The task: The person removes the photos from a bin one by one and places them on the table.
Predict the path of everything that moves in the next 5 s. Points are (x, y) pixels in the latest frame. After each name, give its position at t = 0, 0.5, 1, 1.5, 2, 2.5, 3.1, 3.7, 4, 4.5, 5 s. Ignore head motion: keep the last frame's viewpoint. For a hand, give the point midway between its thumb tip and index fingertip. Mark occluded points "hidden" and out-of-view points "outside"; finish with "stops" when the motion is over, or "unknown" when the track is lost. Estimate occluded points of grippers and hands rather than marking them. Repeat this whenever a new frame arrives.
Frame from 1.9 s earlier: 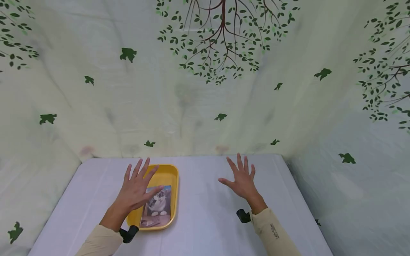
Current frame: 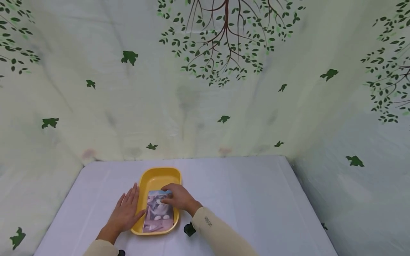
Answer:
pink-brown photo of a gray and white cat: (159, 211) (159, 211) (158, 211) (158, 211) (158, 212) (157, 212) (158, 212) (159, 209) (161, 204) (166, 189) (193, 174)
right hand: (155, 196) (148, 193) (149, 193) (150, 195) (148, 195) (149, 199) (147, 200) (149, 194) (153, 189) (165, 172) (191, 159)

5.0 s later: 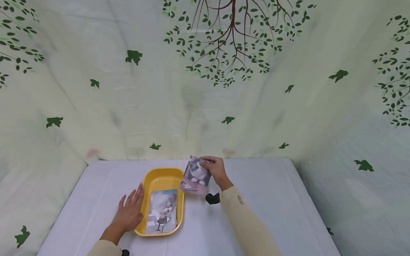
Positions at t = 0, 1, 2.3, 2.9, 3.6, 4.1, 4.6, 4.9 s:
pink-brown photo of a gray and white cat: (197, 176) (200, 190) stops
right hand: (194, 160) (195, 176) (167, 184) (151, 197) (153, 199) (151, 198) stops

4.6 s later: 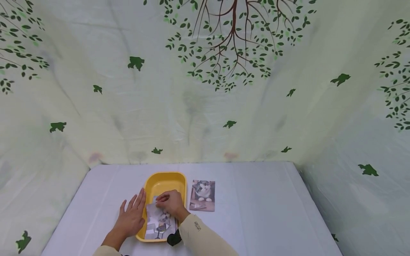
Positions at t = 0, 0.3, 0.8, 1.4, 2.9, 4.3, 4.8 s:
pale gray photo of a cat with a chair: (161, 220) (161, 220) (164, 209) (192, 187) (227, 196) stops
right hand: (151, 202) (151, 204) (156, 191) (188, 168) (221, 180) (159, 195) (153, 193)

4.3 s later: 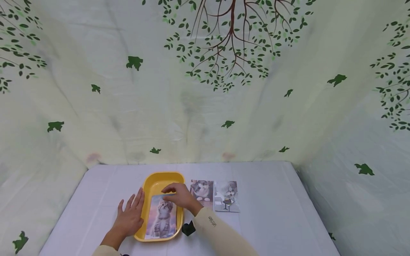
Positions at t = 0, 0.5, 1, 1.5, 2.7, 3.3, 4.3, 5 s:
blue and pink photo of a tabby kitten: (161, 217) (161, 217) (161, 217) (160, 215) (157, 215) (175, 187) (256, 195) (253, 197)
right hand: (157, 195) (152, 193) (154, 195) (153, 196) (152, 196) (177, 165) (246, 176) (244, 180)

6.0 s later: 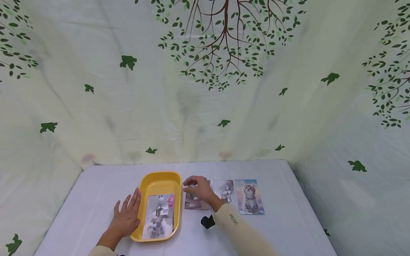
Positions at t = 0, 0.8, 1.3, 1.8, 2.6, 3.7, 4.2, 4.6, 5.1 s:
gray cat photo with a bright pink patch: (158, 217) (158, 217) (158, 217) (158, 217) (157, 217) (156, 211) (171, 192) (208, 186) (250, 191)
right hand: (177, 187) (151, 196) (151, 196) (152, 198) (151, 197) (153, 189) (173, 170) (206, 163) (247, 171)

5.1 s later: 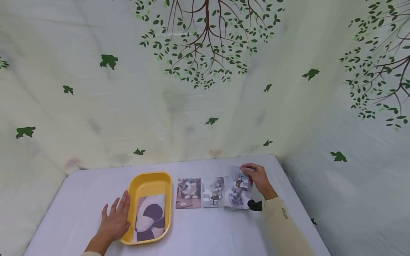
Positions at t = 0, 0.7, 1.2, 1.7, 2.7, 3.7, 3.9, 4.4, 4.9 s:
gray cat photo with a bright pink patch: (239, 188) (268, 198) (263, 195) stops
right hand: (236, 168) (260, 181) (255, 178) (251, 175) (167, 187) (141, 193) (141, 195) stops

